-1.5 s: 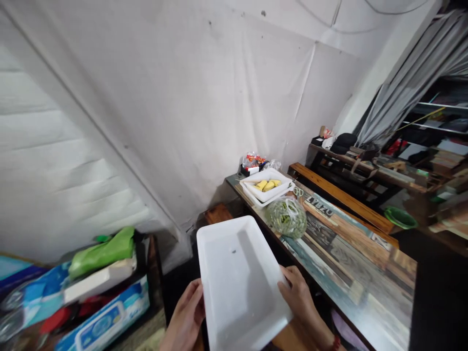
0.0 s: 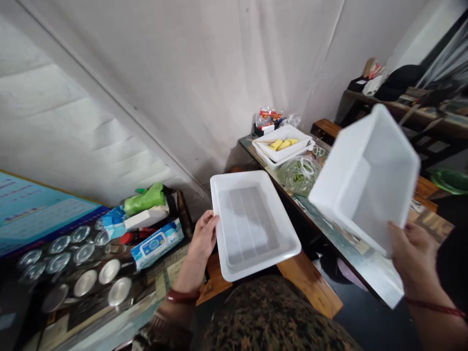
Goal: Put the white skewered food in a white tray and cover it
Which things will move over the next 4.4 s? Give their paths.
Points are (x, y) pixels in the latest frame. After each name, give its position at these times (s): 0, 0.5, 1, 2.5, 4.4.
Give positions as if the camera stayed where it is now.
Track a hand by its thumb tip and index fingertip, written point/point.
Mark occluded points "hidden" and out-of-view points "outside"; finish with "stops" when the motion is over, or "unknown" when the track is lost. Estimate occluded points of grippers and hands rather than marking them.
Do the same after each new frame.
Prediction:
white plastic tray: (253, 222) (250, 206) (238, 230) hidden hidden
white plastic tray with a dark speck: (367, 180) (362, 199) (356, 224) hidden hidden
left hand: (222, 217)/(218, 219) (205, 211)/(200, 211) (196, 242)/(192, 247) unknown

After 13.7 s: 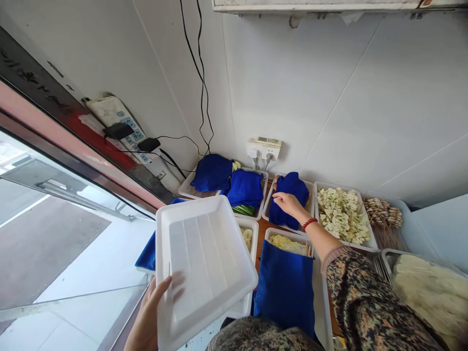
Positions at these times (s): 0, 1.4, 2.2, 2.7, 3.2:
white plastic tray: (203, 265) (98, 324) (70, 340) (71, 341) outside
shiny blue cloth: (148, 253) (105, 247) (16, 276) (92, 250) (36, 273)
left hand: (177, 275)/(173, 268) outside outside outside outside
right hand: (272, 201)/(272, 199) (198, 224)/(199, 219) (180, 203)/(183, 202) (156, 261)/(155, 250) (158, 233)/(160, 228)

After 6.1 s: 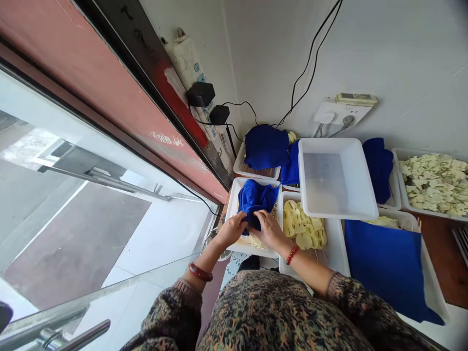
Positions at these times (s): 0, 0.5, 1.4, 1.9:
left hand: (244, 223)/(246, 222) (232, 228)/(236, 230) (230, 229)/(234, 229) (222, 226)/(226, 225)
right hand: (253, 226)/(250, 217) (246, 216)/(243, 216) (243, 228)/(240, 227) (244, 230)/(239, 228)

